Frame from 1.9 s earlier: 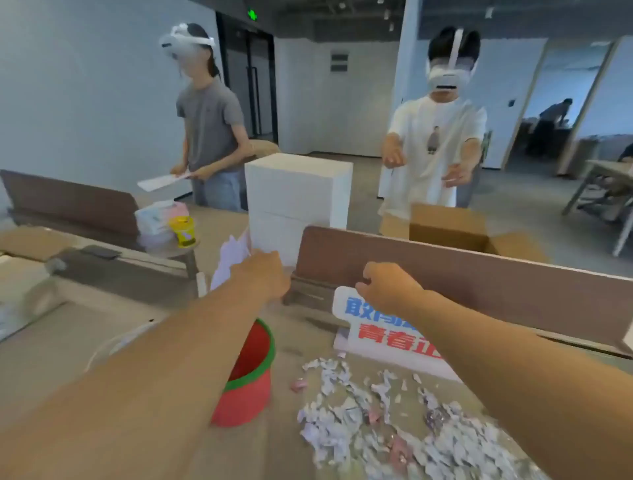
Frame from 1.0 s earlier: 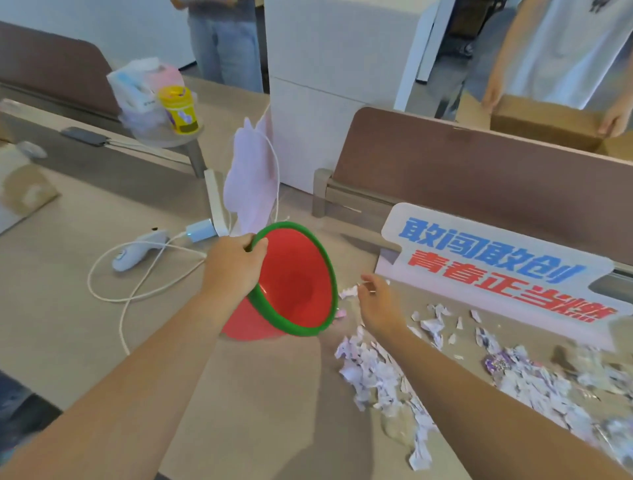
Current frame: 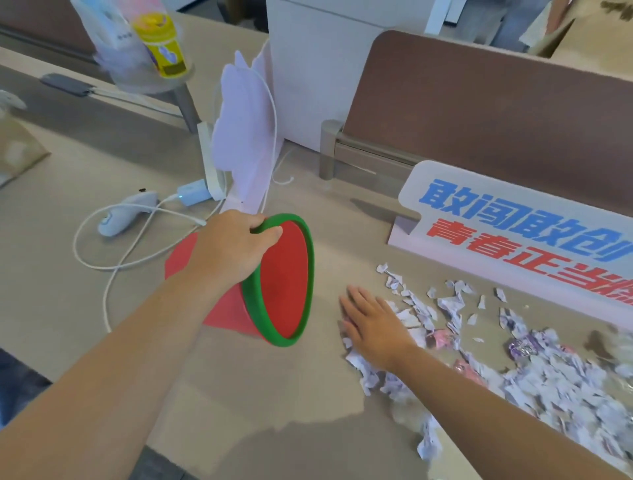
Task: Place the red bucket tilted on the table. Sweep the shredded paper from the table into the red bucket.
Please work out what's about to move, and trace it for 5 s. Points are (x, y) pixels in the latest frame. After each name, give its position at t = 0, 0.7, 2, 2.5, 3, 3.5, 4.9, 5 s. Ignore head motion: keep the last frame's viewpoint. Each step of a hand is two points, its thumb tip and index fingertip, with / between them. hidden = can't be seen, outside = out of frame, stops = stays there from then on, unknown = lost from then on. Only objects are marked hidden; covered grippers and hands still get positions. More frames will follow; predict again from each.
red bucket with green rim: (255, 283) (261, 330) (262, 372) (273, 353) (300, 318) (299, 322) (332, 331) (337, 329)
shredded paper scraps: (410, 341) (395, 345) (285, 356) (540, 417) (435, 316) (430, 329) (374, 316) (363, 332)
left hand: (280, 222)/(267, 239) (295, 267)/(286, 288) (278, 283)/(287, 293) (292, 279)/(294, 290) (314, 255)/(316, 259) (319, 260)/(324, 262) (376, 269)/(373, 273) (377, 267)/(372, 271)
right hand: (349, 317)/(343, 291) (353, 328)/(359, 329) (269, 326)/(264, 326) (357, 365)/(375, 326) (381, 294)/(380, 265) (380, 321)/(369, 300) (389, 253)/(370, 277) (363, 262)/(334, 281)

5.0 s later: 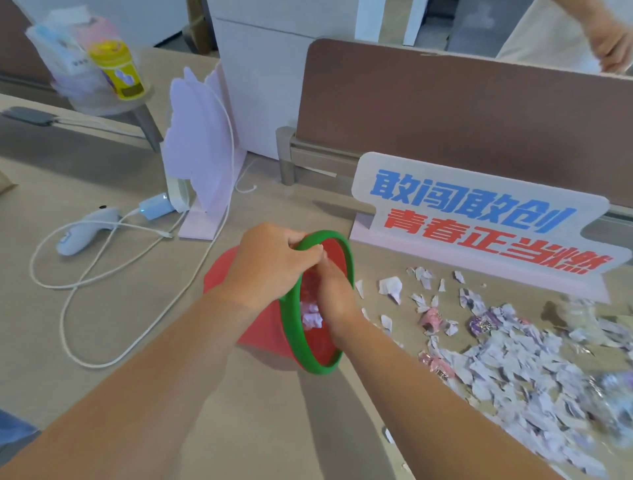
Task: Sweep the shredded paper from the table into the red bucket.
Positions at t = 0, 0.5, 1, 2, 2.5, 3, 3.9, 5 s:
red bucket with green rim: (285, 307) (291, 296) (283, 294) (279, 305) (273, 280) (261, 301) (289, 350) (317, 364)
shredded paper scraps: (315, 312) (516, 352) (405, 347) (303, 316) (507, 358) (507, 358) (423, 399) (465, 364)
left hand: (321, 246)/(320, 252) (321, 239)/(316, 245) (310, 238)/(310, 243) (314, 248)/(316, 253) (303, 226)/(309, 227) (301, 251)/(306, 246) (341, 302)/(348, 295) (360, 306)/(366, 298)
right hand: (314, 247)/(288, 268) (414, 270)/(419, 261) (355, 328)/(357, 307) (301, 260)/(304, 278) (362, 251)/(356, 252) (343, 346)/(338, 320) (392, 365)/(392, 375) (445, 341)/(442, 331)

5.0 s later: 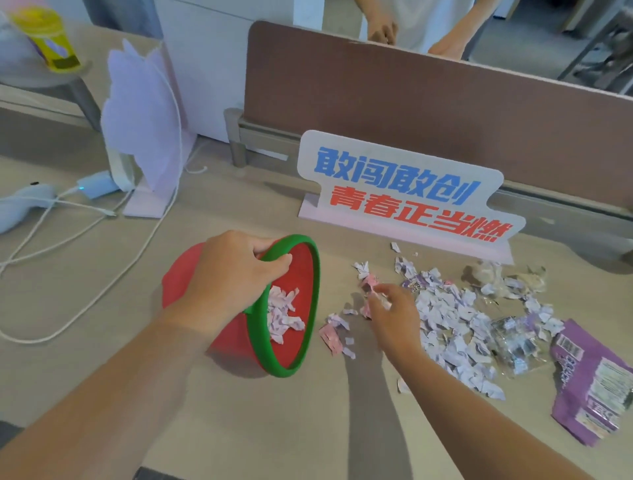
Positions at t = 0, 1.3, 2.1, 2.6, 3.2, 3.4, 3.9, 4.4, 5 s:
red bucket with green rim: (253, 307) (300, 371) (327, 331) (330, 328) (335, 346) (333, 346) (331, 343) (338, 346) (300, 338)
shredded paper scraps: (386, 305) (407, 330) (452, 328) (457, 333) (473, 376) (444, 358) (415, 299) (373, 316) (348, 354)
left hand: (291, 254)/(296, 247) (320, 295)/(301, 306) (355, 265)/(342, 272) (346, 264)/(332, 276) (363, 281)/(345, 284) (356, 284)/(341, 290) (346, 283)/(339, 287) (343, 274)/(352, 274) (327, 273)/(326, 277)
right hand: (374, 294)/(373, 287) (335, 299)/(360, 322) (414, 258)/(410, 253) (373, 305)/(366, 288) (387, 382)/(381, 347) (384, 349)/(380, 343) (392, 293)/(380, 290) (307, 295)/(309, 302) (319, 297)/(328, 323)

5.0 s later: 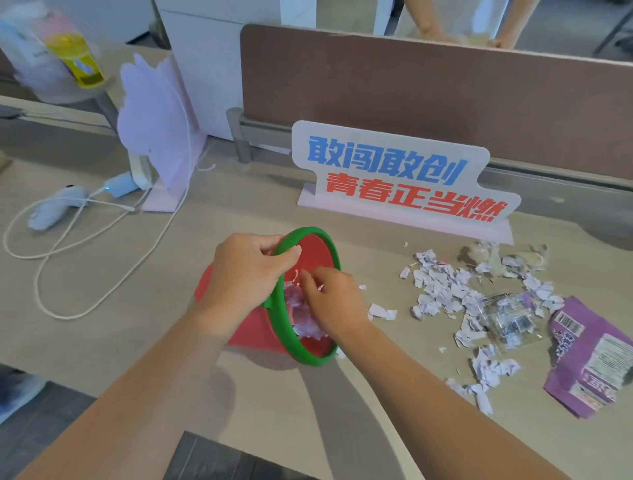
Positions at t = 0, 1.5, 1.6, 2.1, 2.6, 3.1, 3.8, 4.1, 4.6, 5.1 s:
red bucket with green rim: (275, 302) (339, 295) (340, 293) (336, 288) (340, 290) (339, 287) (338, 287) (337, 291) (317, 295) (333, 298)
shredded paper scraps: (305, 309) (466, 312) (461, 303) (476, 306) (474, 309) (484, 303) (436, 284) (425, 285) (415, 249) (395, 307)
left hand: (299, 245)/(300, 248) (365, 242)/(362, 236) (364, 240)/(362, 242) (364, 242)/(351, 247) (370, 239)/(362, 237) (370, 233)/(361, 233) (369, 236)/(362, 238) (364, 238)/(360, 240) (334, 237)/(331, 239) (360, 244)/(363, 245)
right hand: (299, 269)/(309, 294) (416, 255)/(411, 254) (412, 239)/(408, 235) (428, 273)/(420, 268) (415, 285)/(416, 279) (420, 318)/(438, 276) (388, 288)/(388, 281) (387, 291)/(393, 291) (371, 219)/(381, 235) (343, 268)/(334, 266)

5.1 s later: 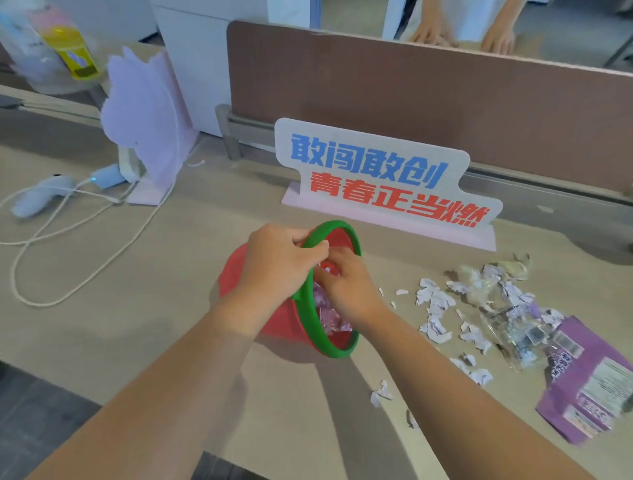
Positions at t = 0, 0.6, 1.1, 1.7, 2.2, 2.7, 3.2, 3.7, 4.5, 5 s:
red bucket with green rim: (295, 295) (307, 311) (274, 326) (320, 262) (323, 267) (309, 287) (323, 269) (312, 264) (301, 246) (295, 266)
shredded paper scraps: (330, 302) (449, 408) (425, 412) (448, 293) (431, 300) (375, 247) (351, 264) (351, 264) (428, 264) (401, 323)
left hand: (326, 241)/(329, 243) (356, 271)/(359, 266) (323, 292)/(328, 285) (353, 224)/(355, 226) (348, 226)/(352, 222) (331, 234)/(333, 227) (298, 225)/(308, 223) (257, 240)/(268, 260) (294, 211)/(289, 226) (295, 229)/(294, 245)
right hand: (310, 265)/(303, 263) (446, 380)/(462, 370) (366, 369)/(419, 351) (399, 299)/(424, 270) (406, 296)/(411, 301) (350, 223)/(331, 238) (370, 232)/(356, 229) (365, 242)/(345, 216) (402, 266)/(406, 259) (377, 330)/(365, 326)

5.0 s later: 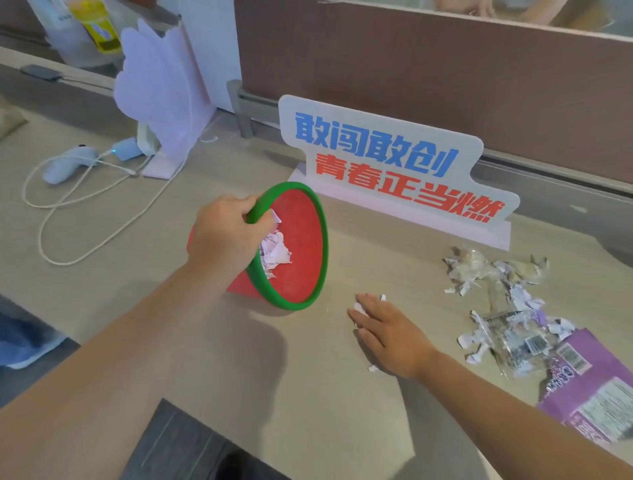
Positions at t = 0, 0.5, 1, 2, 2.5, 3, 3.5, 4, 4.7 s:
red bucket with green rim: (269, 249) (259, 257) (277, 267) (266, 248) (286, 249) (298, 285) (273, 292) (294, 283) (394, 261)
shredded paper scraps: (374, 317) (357, 339) (381, 339) (376, 323) (378, 316) (322, 265) (302, 291) stops
left hand: (272, 211)/(269, 228) (277, 217)/(275, 229) (308, 231)/(301, 237) (289, 215)/(290, 217) (295, 210)/(296, 216) (309, 238)/(307, 248) (286, 245)/(287, 253) (313, 237)/(316, 245) (418, 211)/(419, 218)
right hand: (359, 321)/(353, 316) (364, 331)/(360, 330) (396, 344)/(404, 339) (364, 312)/(366, 319) (372, 302)/(373, 320) (308, 248)/(315, 281) (373, 279)/(367, 283) (388, 300)/(379, 301) (449, 266)/(477, 238)

